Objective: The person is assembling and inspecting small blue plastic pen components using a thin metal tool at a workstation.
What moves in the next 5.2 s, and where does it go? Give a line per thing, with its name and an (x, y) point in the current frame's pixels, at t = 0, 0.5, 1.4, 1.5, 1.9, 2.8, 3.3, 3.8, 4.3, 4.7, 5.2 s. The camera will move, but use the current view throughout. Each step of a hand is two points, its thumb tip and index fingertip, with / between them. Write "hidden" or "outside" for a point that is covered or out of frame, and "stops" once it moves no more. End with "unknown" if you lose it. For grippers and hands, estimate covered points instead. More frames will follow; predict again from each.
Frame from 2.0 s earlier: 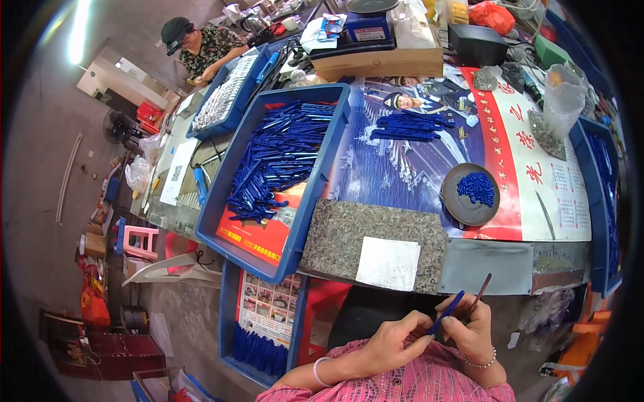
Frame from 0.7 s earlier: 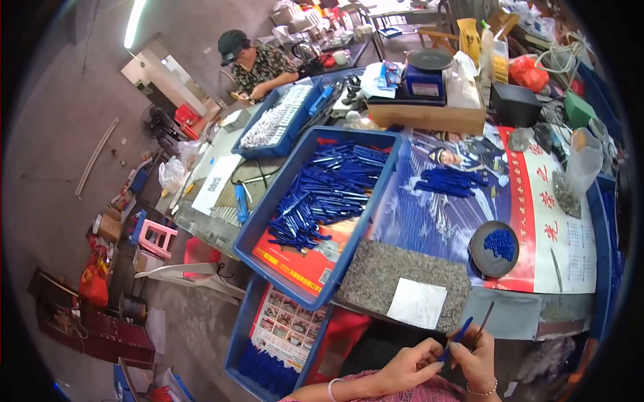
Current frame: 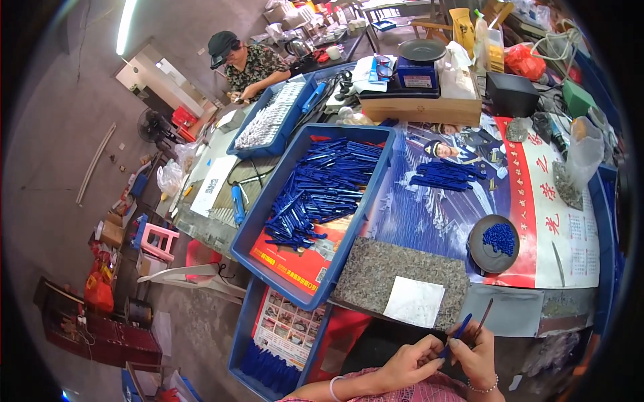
long blue plastic pen part: (456, 336) (457, 342) (458, 347) (459, 348) (447, 342) (452, 342) (429, 322) (434, 329) (442, 328) stops
screwdriver with dark handle: (479, 329) (478, 336) (480, 343) (480, 343) (471, 343) (481, 328) (523, 275) (505, 241) (498, 241) (515, 253) (501, 328)
left hand: (440, 362)/(441, 352) (441, 365)/(441, 356) (441, 371)/(441, 362) (442, 372)/(441, 363) (431, 368)/(432, 358) (430, 368)/(443, 355) (414, 351)/(424, 343) (415, 358)/(425, 350) (422, 357)/(433, 350) stops
right hand: (453, 341)/(454, 333) (453, 347)/(453, 340) (452, 354)/(453, 345) (451, 354)/(453, 345) (445, 352)/(449, 340) (460, 332)/(456, 332) (504, 284)/(504, 278) (505, 252)/(508, 248) (507, 250)/(508, 246) (507, 265)/(509, 263) (471, 342)/(477, 338)

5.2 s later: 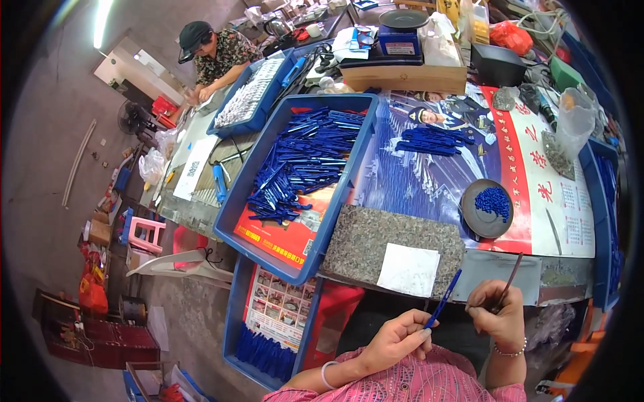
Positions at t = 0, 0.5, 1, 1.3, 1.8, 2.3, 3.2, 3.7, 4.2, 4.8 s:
screwdriver with dark handle: (502, 294) (489, 300) (483, 301) (480, 301) (478, 306) (472, 308) (466, 311) stops
right hand: (472, 310)/(478, 306) (459, 322)/(464, 316) (454, 326)/(453, 319) (452, 326)/(450, 320) (450, 328)/(449, 323) (461, 323)/(458, 320) (462, 325)/(457, 322) (464, 320)/(460, 317) stops

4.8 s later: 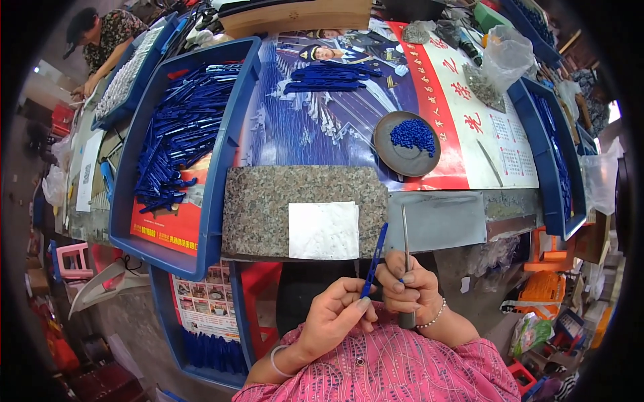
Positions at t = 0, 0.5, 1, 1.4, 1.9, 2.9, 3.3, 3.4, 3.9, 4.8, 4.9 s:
long blue plastic pen part: (375, 260) (376, 260) (379, 259) (380, 260) (375, 258) (384, 258) (383, 255) (386, 261) (393, 271) (340, 233) (339, 232)
screwdriver with dark handle: (408, 265) (413, 267) (415, 264) (415, 265) (418, 291) (392, 308) (397, 289) (408, 275) (415, 271) (405, 257) (392, 265)
left hand: (363, 302)/(371, 289) (364, 302)/(372, 289) (367, 301)/(375, 289) (367, 301)/(375, 288) (366, 300)/(373, 280) (364, 300)/(362, 279) (360, 295)/(359, 275) (365, 301)/(364, 280) (380, 306)/(376, 290) (336, 281)/(349, 274) (335, 276)/(349, 270)
right hand: (410, 276)/(403, 274) (413, 284)/(406, 279) (419, 276)/(411, 275) (418, 279)/(412, 276) (383, 297)/(385, 290) (374, 293)/(375, 289) (372, 292)/(376, 289) (380, 289)/(379, 279) (389, 278)/(383, 270) (386, 238)/(370, 231) (377, 272)/(364, 240)

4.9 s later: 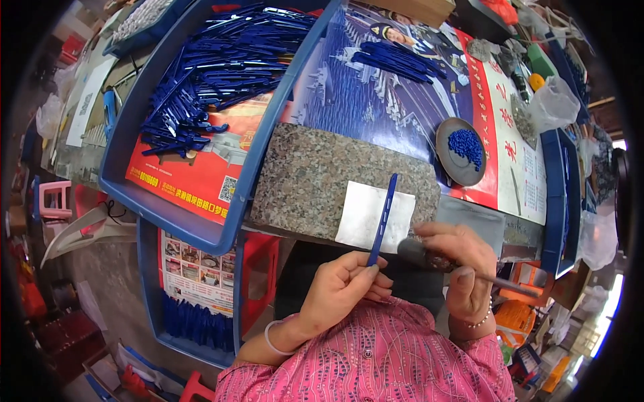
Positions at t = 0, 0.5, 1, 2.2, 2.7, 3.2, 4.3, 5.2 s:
long blue plastic pen part: (383, 221) (381, 216) (386, 218) (419, 262) (418, 278) (415, 275) (407, 271) (431, 279)
screwdriver with dark handle: (465, 270) (423, 270) (462, 259) (447, 245) (445, 260) (441, 258) (422, 267) (464, 268)
left hand: (372, 267)/(383, 263) (374, 267)/(382, 272) (376, 264)/(385, 267) (390, 305)/(397, 314) (396, 293)/(412, 301) (402, 296)/(410, 297) (389, 289)/(400, 295) (402, 304)/(400, 293)
right hand: (456, 275)/(433, 239) (377, 268)/(379, 244) (462, 251)/(428, 244) (437, 250)/(419, 228) (424, 272)/(413, 274) (420, 273)/(409, 272) (408, 287)/(397, 273) (429, 285)/(427, 272)

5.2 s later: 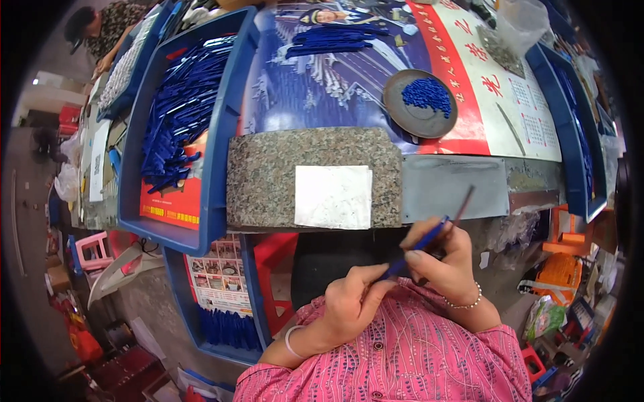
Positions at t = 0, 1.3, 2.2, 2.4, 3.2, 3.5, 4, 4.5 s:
long blue plastic pen part: (413, 251) (352, 267) (379, 288) (380, 287) (400, 280) (401, 283) (396, 285) (373, 285)
screwdriver with dark handle: (449, 233) (433, 293) (427, 247) (425, 248) (434, 250) (435, 256) (433, 255) (424, 245)
left hand: (387, 282)/(381, 271) (339, 259)/(366, 258) (376, 263)/(392, 275) (378, 262)/(391, 275) (389, 291)/(393, 289) (392, 297)/(392, 297) (390, 293)/(392, 296) (372, 272)/(386, 275)
right hand: (407, 259)/(405, 245) (411, 285)/(405, 280) (399, 260)/(389, 253) (396, 267)/(387, 256) (403, 281)/(394, 270) (403, 286)/(397, 278) (400, 285)/(397, 277) (393, 264)/(380, 259)

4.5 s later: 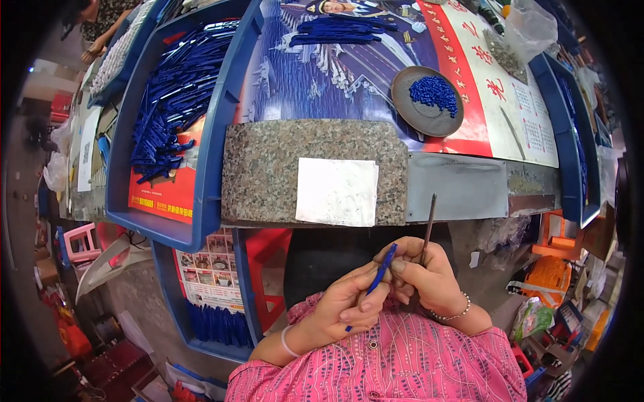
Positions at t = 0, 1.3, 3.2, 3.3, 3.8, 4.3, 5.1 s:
long blue plastic pen part: (374, 283) (377, 268) (373, 264) (373, 265) (376, 266) (378, 269) (366, 268)
screwdriver with dark handle: (426, 244) (466, 130) stops
flat metal tweezers: (513, 133) (512, 123) (436, 242) (436, 243) (439, 246) (442, 250) (508, 137)
left hand: (374, 271)/(389, 274) (375, 258)/(388, 259) (370, 248)/(384, 259) (370, 248)/(384, 260) (371, 246)/(389, 262) (371, 253)/(390, 268) (362, 249)/(382, 256)
right hand: (395, 262)/(382, 258) (517, 137)/(517, 125) (405, 250)/(419, 238) (403, 250)/(417, 238) (404, 250)/(420, 240) (406, 257)/(422, 247) (508, 144)/(514, 124)

